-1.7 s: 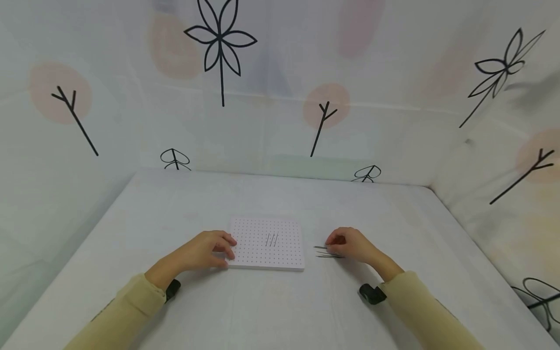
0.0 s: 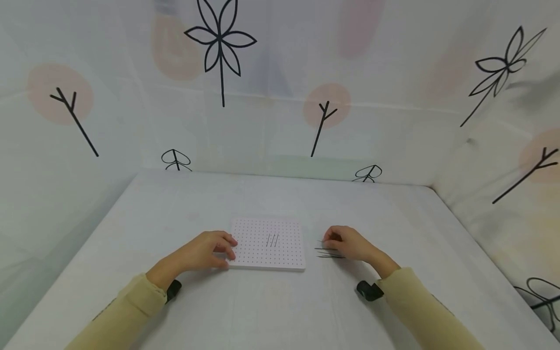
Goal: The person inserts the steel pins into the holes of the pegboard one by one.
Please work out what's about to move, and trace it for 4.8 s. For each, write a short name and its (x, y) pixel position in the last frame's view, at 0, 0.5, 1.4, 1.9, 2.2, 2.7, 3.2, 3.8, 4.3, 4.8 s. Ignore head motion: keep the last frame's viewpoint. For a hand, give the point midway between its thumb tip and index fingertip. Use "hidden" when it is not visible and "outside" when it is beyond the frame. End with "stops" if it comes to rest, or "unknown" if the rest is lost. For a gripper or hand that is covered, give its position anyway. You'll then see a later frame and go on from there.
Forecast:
thin steel pin: (325, 241) (321, 238) (307, 238) (299, 240) (294, 242) (284, 244) (276, 244) (271, 245) stops
right hand: (333, 244) (328, 239) (315, 236) (307, 237) (302, 239) (294, 244) (286, 246) (281, 246) stops

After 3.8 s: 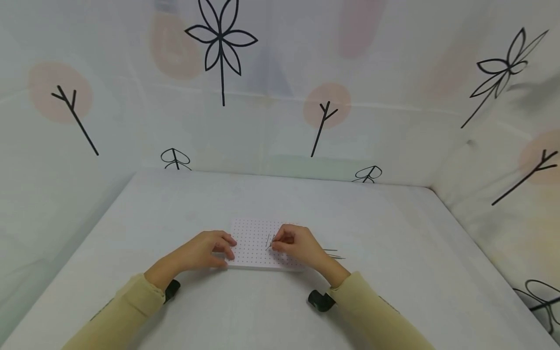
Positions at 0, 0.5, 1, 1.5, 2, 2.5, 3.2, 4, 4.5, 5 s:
right hand: (281, 247) (276, 249) (280, 248) (289, 249) (303, 249) (316, 250) (327, 252) (334, 250) (330, 252) (330, 252)

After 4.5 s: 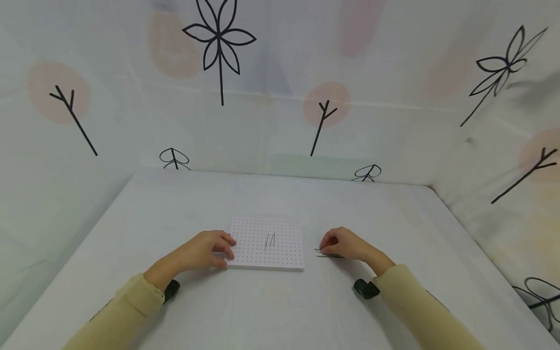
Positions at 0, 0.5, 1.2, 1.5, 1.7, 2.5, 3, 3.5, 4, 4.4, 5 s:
thin steel pin: (324, 250) (324, 250) (323, 239) (320, 239) (316, 240) (300, 243) (289, 243) (281, 244) (276, 244) (272, 245) (270, 246)
right hand: (330, 251) (330, 252) (329, 241) (326, 241) (323, 241) (309, 242) (298, 244) (291, 244) (285, 244) (281, 247) (279, 249)

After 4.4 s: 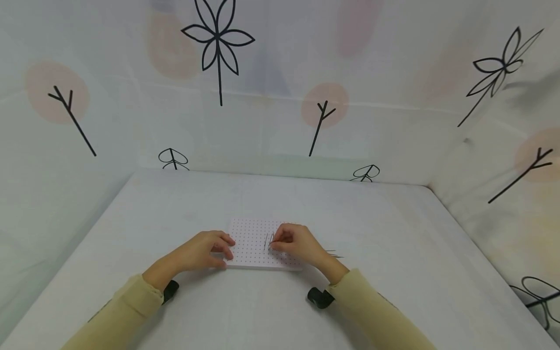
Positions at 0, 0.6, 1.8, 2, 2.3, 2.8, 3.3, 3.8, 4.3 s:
right hand: (280, 247) (278, 249) (304, 251) (308, 251) (315, 251) (327, 252) (334, 252) stops

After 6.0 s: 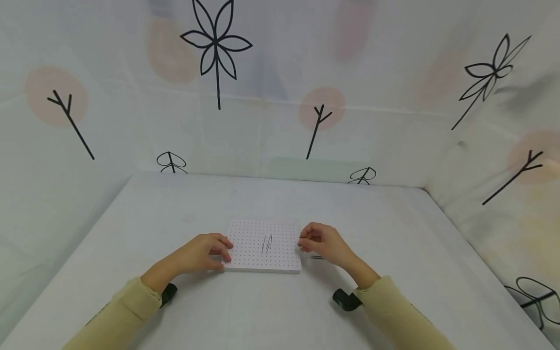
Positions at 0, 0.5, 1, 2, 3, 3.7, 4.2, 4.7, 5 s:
thin steel pin: (299, 245) (289, 246) (280, 247) (273, 249) stops
right hand: (308, 242) (300, 243) (291, 245) (282, 249) (290, 254) (310, 255) (322, 256) (330, 255) (331, 258)

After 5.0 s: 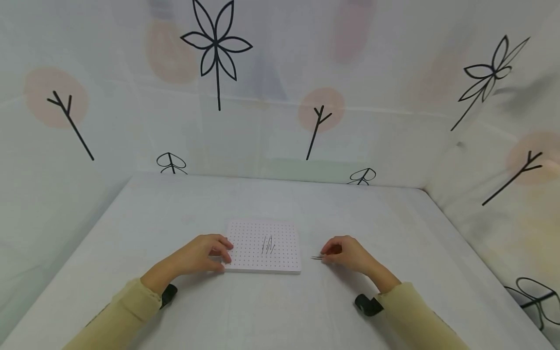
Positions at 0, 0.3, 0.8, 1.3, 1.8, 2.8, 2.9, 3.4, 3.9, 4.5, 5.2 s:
thin steel pin: (319, 257) (319, 257) (321, 259) (319, 259) (311, 250) (294, 249) (293, 249) (282, 250) (274, 250) (266, 251) (263, 252)
right hand: (331, 258) (329, 260) (330, 260) (326, 258) (318, 251) (303, 248) (301, 248) (292, 248) (284, 250) (277, 252) (273, 253)

